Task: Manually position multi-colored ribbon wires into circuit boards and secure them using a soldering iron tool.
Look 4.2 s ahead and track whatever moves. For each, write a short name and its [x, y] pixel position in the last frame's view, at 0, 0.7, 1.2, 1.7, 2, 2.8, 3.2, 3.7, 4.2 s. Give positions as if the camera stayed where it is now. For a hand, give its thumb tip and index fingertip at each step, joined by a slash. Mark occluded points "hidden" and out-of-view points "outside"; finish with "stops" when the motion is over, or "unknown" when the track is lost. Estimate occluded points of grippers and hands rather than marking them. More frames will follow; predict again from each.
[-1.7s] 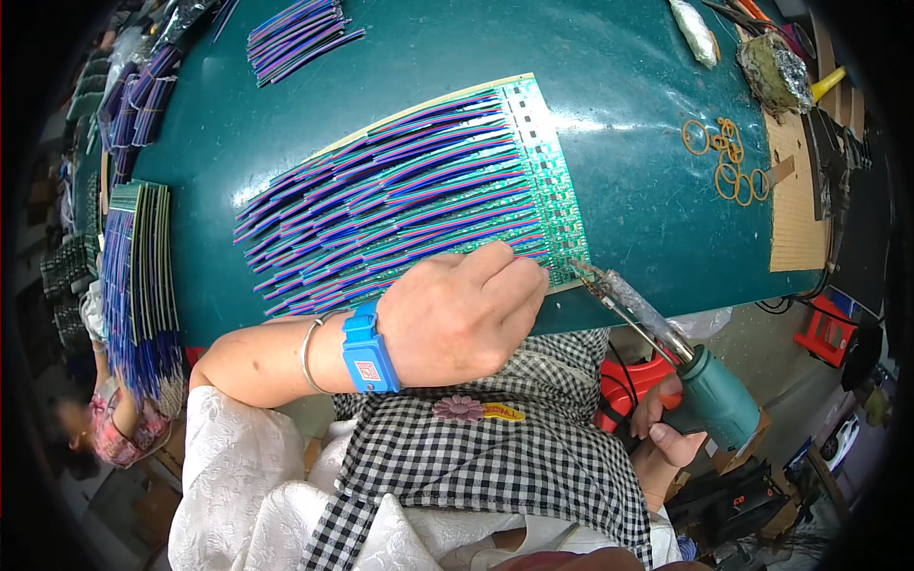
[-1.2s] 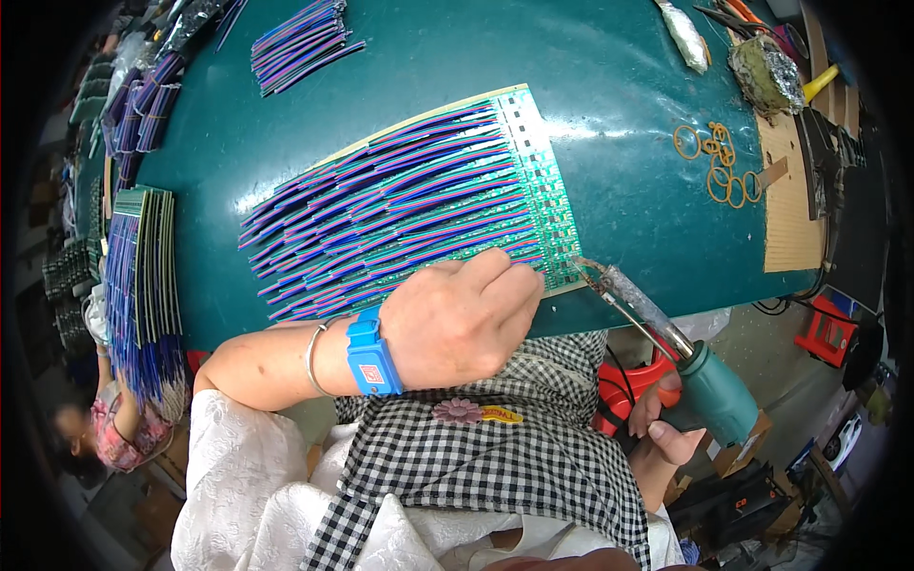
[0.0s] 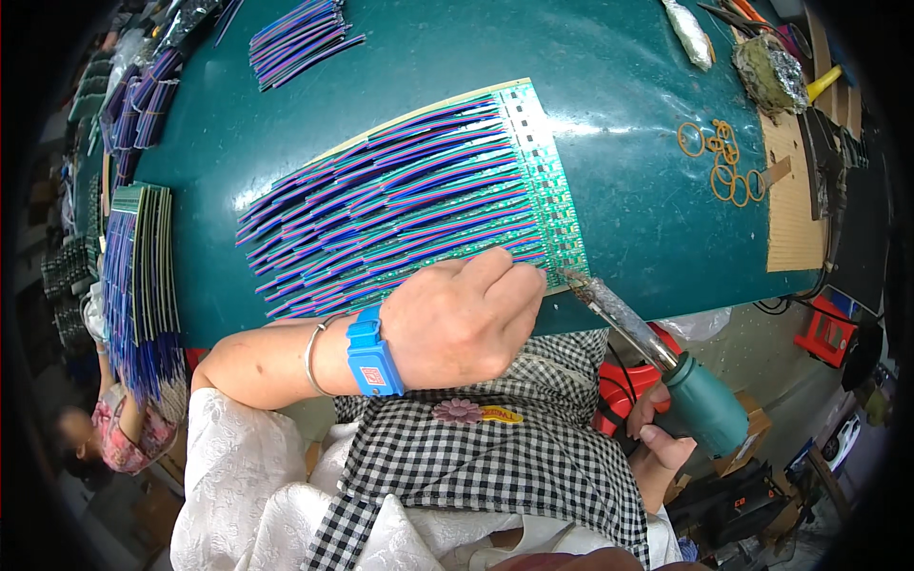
green soldering gun: [688, 385] [699, 382] [689, 387] [722, 369] [795, 349] [869, 232] [851, 325] [785, 321] [756, 307]
left hand: [503, 311]/[536, 279] [502, 312]/[535, 278] [507, 310]/[537, 278] [507, 312]/[539, 277] [510, 306]/[542, 275] [507, 309]/[536, 278] [457, 331]/[469, 295] [353, 42]/[348, 43] [362, 40]/[357, 28]
right hand: [637, 437]/[658, 385] [651, 436]/[666, 380] [641, 435]/[657, 389] [669, 427]/[688, 363] [750, 411]/[759, 337] [832, 252]/[837, 217] [794, 367]/[823, 307] [714, 378]/[748, 308] [690, 370]/[719, 307]

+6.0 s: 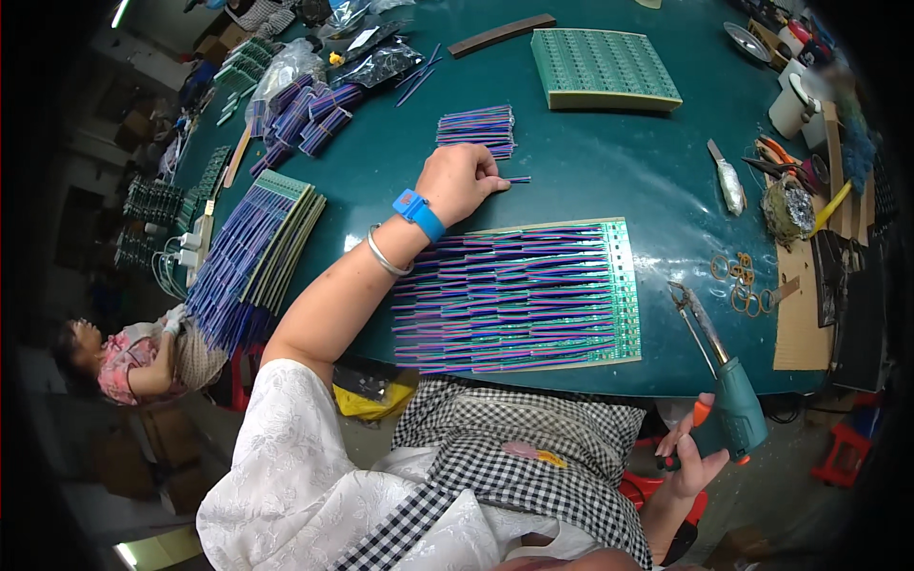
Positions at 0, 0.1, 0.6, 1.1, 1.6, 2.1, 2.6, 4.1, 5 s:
green soldering gun: [733, 385] [733, 387] [733, 385] [748, 322] [717, 352] [709, 455] [687, 461] [705, 454] [695, 460]
multi-colored ribbon wire: hidden hidden hidden [602, 265] [622, 387] [588, 353] [585, 354] hidden hidden
left hand: [502, 184]/[490, 176] [502, 184]/[491, 175] [497, 170]/[483, 167] [600, 278]/[619, 259] [618, 392]/[617, 384] [575, 368]/[608, 355] [569, 369]/[604, 355] stops
right hand: [683, 435]/[706, 391] [684, 437]/[708, 392] [682, 435]/[707, 391] [676, 374]/[711, 327] [636, 390]/[684, 347] [661, 505]/[682, 452] [645, 490]/[650, 478] [661, 494]/[675, 455] [651, 494]/[663, 459]

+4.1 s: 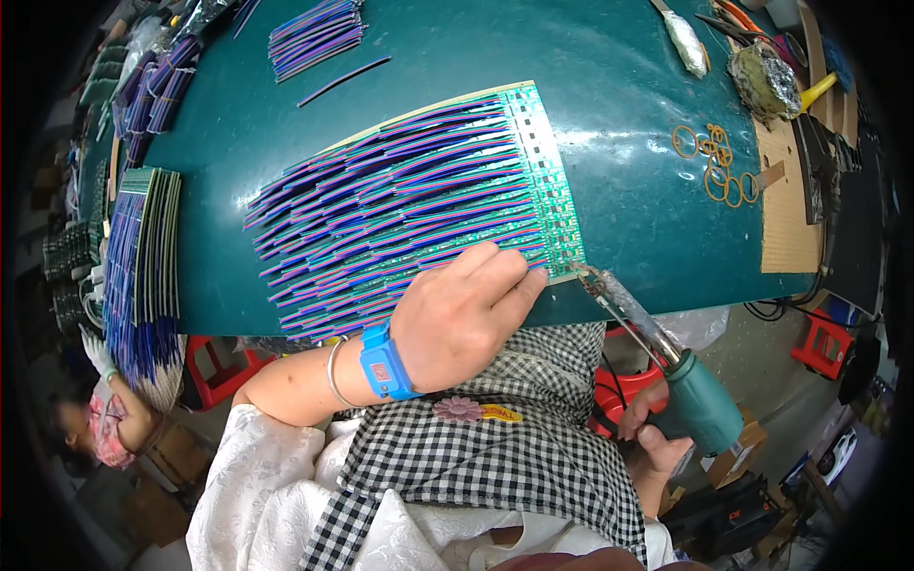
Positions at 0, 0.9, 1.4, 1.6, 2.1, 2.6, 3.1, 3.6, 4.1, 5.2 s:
green soldering gun: [690, 381] [677, 386] [683, 387] [677, 389] [685, 388] [672, 391] [679, 384] [681, 383] [697, 383] [774, 306]
left hand: [495, 304]/[536, 275] [489, 306]/[533, 279] [496, 304]/[535, 277] [501, 308]/[536, 278] [508, 315]/[544, 278] [508, 317]/[543, 277] [513, 315]/[547, 277] [515, 316]/[548, 276] [515, 316]/[548, 277] [329, 206]/[337, 188]
right hand: [642, 433]/[653, 380] [630, 431]/[638, 383] [635, 436]/[649, 385] [627, 433]/[639, 389] [639, 436]/[652, 384] [622, 432]/[636, 391] [627, 432]/[644, 388] [630, 438]/[645, 384] [645, 437]/[660, 381] [706, 370]/[727, 296]

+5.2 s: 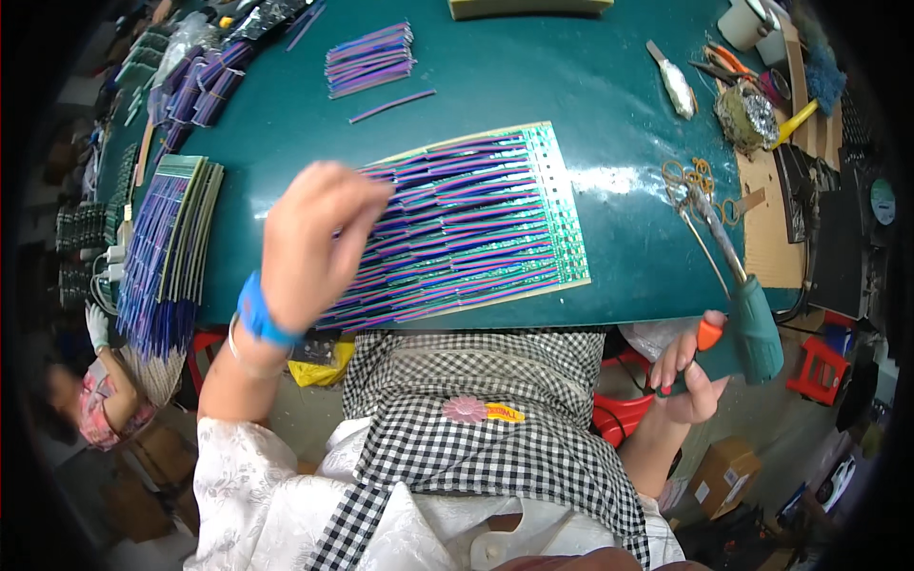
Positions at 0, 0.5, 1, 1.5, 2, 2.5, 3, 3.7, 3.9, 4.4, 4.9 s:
green soldering gun: [751, 307] [741, 233] [745, 236] [737, 234] [737, 224] [747, 230] [741, 253] [762, 262] [759, 258] [740, 224] [729, 109]
circuit board panel covered with ribbon wires: [446, 231] [452, 270] [464, 288] [407, 278] [172, 235] [160, 249] stops
bare green circuit board panel: hidden outside outside outside outside outside outside outside [535, 143] [539, 170] [529, 173]
left hand: [375, 209]/[385, 194] [414, 203]/[394, 201] [427, 236]/[413, 227] [341, 222]/[348, 190] [131, 230]/[136, 220] [219, 145]/[209, 118] [489, 17]/outside [428, 30]/outside [456, 213]/[479, 167] [535, 264]/[555, 197] [421, 113]/[418, 109]
right hand: [693, 367]/[709, 303] [690, 289]/[702, 231] [692, 292]/[703, 234] [692, 288]/[701, 230] [687, 275]/[700, 224] [693, 279]/[705, 228] [684, 297]/[706, 250] [712, 294]/[728, 250] [713, 289]/[727, 246] [690, 275]/[707, 226] [687, 187]/[703, 125]

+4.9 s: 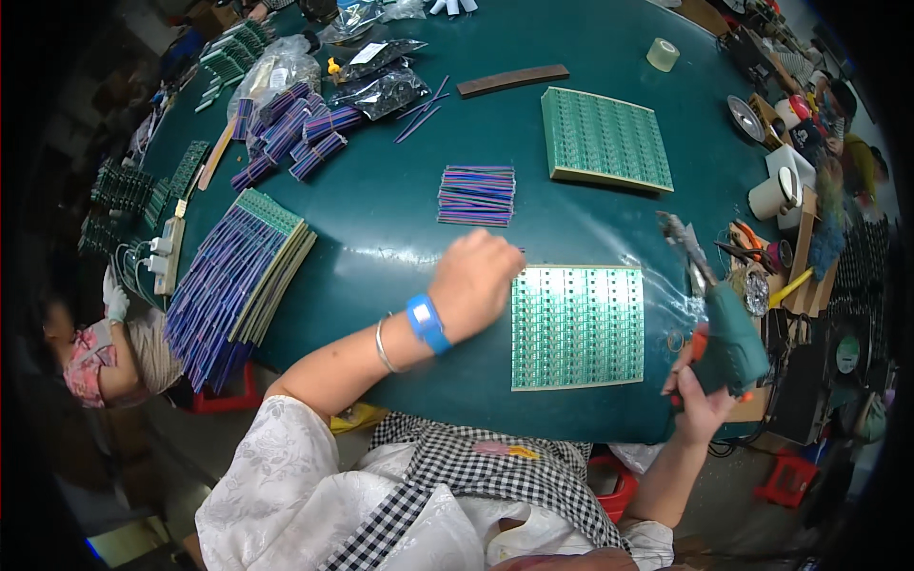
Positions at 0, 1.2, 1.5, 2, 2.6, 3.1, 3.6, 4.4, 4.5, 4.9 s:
green soldering gun: [725, 317] [622, 357] [616, 357] [610, 363] [616, 365] [615, 366] [622, 364] [614, 367] [623, 363] [612, 373]
multi-colored ribbon wire: [500, 248] [486, 270] [488, 269] stops
left hand: [515, 269]/[515, 267] [485, 284]/[501, 273] [491, 285]/[504, 275] [488, 285]/[503, 274] stops
right hand: [680, 368]/[705, 323] [590, 407]/[600, 362] [582, 407]/[593, 366] [575, 411]/[585, 381] [578, 414]/[587, 385] [577, 412]/[588, 385] [586, 407]/[594, 390] [578, 410]/[585, 400] [584, 408]/[592, 392] [580, 414]/[585, 405]

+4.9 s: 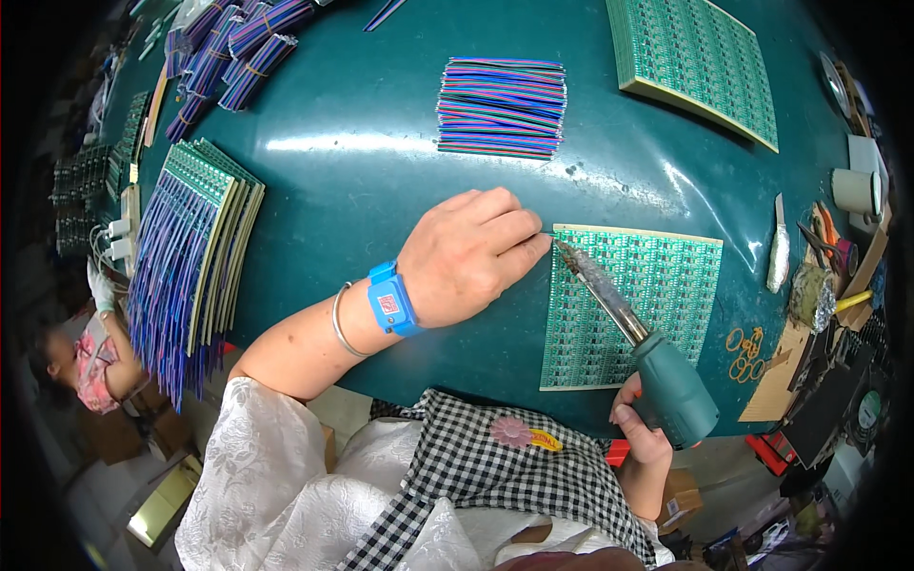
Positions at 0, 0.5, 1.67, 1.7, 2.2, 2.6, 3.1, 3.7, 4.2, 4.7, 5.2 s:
green soldering gun: [660, 365] [674, 365] [823, 405] [820, 405] [779, 442] [670, 371] [660, 361] [677, 359] [675, 359] [687, 355] [676, 356]
multi-colored ribbon wire: [526, 234] [530, 234] [533, 254] stops
multi-colored ribbon wire: hidden hidden [542, 161] [537, 165] [515, 259] [520, 244] stops
left hand: [514, 255]/[541, 239] [513, 255]/[539, 239] [530, 166]/[533, 153] [538, 174]/[546, 157] [517, 272]/[541, 266] [519, 258]/[543, 251] stops
right hand: [614, 409]/[622, 400] [620, 415]/[642, 366] [780, 411]/[801, 394] [778, 403]/[799, 390] [711, 464]/[765, 414] [621, 420]/[635, 386] [612, 407]/[622, 391] [629, 415]/[643, 366] [630, 411]/[640, 379] [636, 413]/[649, 372] [625, 413]/[641, 368]

